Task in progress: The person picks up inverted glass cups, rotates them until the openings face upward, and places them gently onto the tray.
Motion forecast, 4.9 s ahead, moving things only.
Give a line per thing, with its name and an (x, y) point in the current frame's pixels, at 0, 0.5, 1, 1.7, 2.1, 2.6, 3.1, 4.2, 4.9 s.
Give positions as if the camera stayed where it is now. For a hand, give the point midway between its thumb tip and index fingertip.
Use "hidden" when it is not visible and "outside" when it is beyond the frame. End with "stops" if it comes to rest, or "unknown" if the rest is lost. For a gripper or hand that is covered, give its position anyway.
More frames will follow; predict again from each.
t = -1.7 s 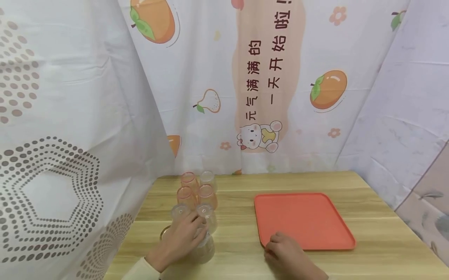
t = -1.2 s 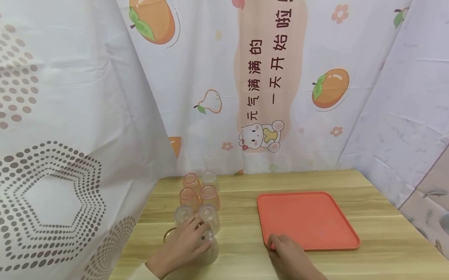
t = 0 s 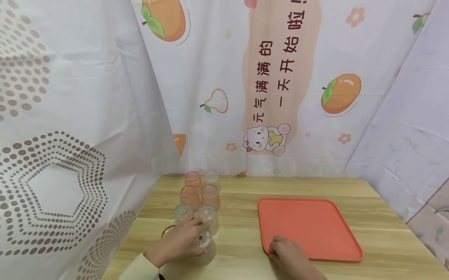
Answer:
clear glass cup: (204, 247) (204, 247) (208, 247) (220, 244) (227, 242) (235, 240) (241, 236) (251, 234) (267, 225)
left hand: (206, 242) (207, 243) (210, 242) (220, 242) (226, 238) (234, 234) (239, 231) (243, 236) (249, 248)
right hand: (270, 261) (269, 262) (270, 263) (270, 262) (269, 263) (269, 263) (261, 245) (264, 238) (277, 233)

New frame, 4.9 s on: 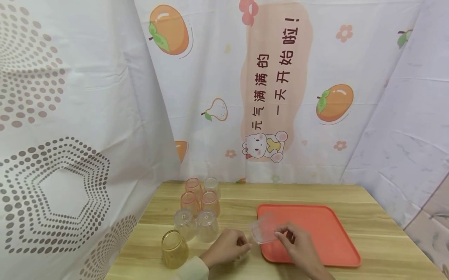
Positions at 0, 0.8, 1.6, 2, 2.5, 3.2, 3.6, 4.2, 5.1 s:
clear glass cup: (265, 229) (278, 225) (287, 220) (296, 217) (306, 214) (317, 213) (323, 212) (328, 210) (326, 207)
left hand: (248, 251) (258, 253) (261, 258) stops
right hand: (275, 237) (287, 233) (296, 228) (304, 225) (312, 219) (327, 218) (332, 218) (334, 215) (330, 212)

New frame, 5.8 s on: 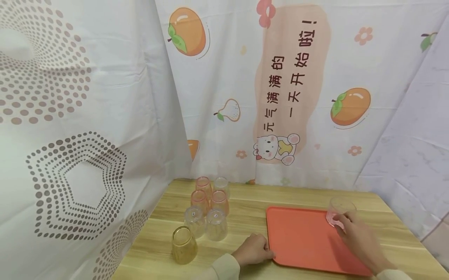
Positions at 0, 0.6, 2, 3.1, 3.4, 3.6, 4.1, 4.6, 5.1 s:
left hand: (269, 262) (269, 260) (268, 260) (248, 239) (229, 231) (216, 231) (200, 232) (190, 236) (189, 239)
right hand: (336, 226) (313, 242) (278, 272) stops

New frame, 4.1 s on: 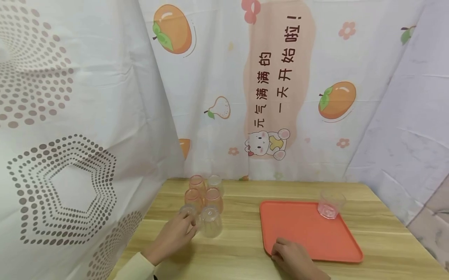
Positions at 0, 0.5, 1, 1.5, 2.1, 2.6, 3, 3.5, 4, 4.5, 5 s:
amber glass cup: (177, 244) (180, 247) (181, 246) (181, 244) (180, 245) (182, 247) (188, 249) (197, 250) (206, 252) (215, 249) (224, 248)
left hand: (193, 231) (183, 235) (183, 238) (183, 238) (182, 239) (182, 239) (187, 239) (196, 239) (204, 243) (212, 236) (220, 236)

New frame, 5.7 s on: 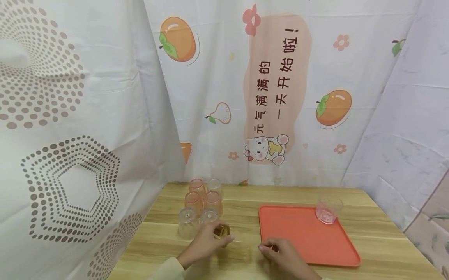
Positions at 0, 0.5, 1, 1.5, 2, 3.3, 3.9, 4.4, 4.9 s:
amber glass cup: (234, 244) (241, 244) (244, 242) (254, 237) (266, 233) (288, 226) (298, 224) (308, 222) (320, 224)
left hand: (230, 234) (237, 238) (239, 238) (243, 243) (245, 251) (258, 257) stops
right hand: (258, 253) (258, 252) (260, 247) (265, 244) (276, 240) (297, 233) (307, 231) (318, 230) (329, 231)

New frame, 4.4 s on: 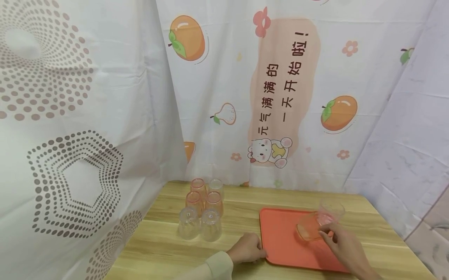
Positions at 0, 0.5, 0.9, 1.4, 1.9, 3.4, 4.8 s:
amber glass cup: (310, 227) (323, 229) (331, 231) (338, 233) (340, 234) stops
right hand: (320, 236) (331, 237) (335, 237) (341, 240) (344, 241) (296, 255) (270, 270)

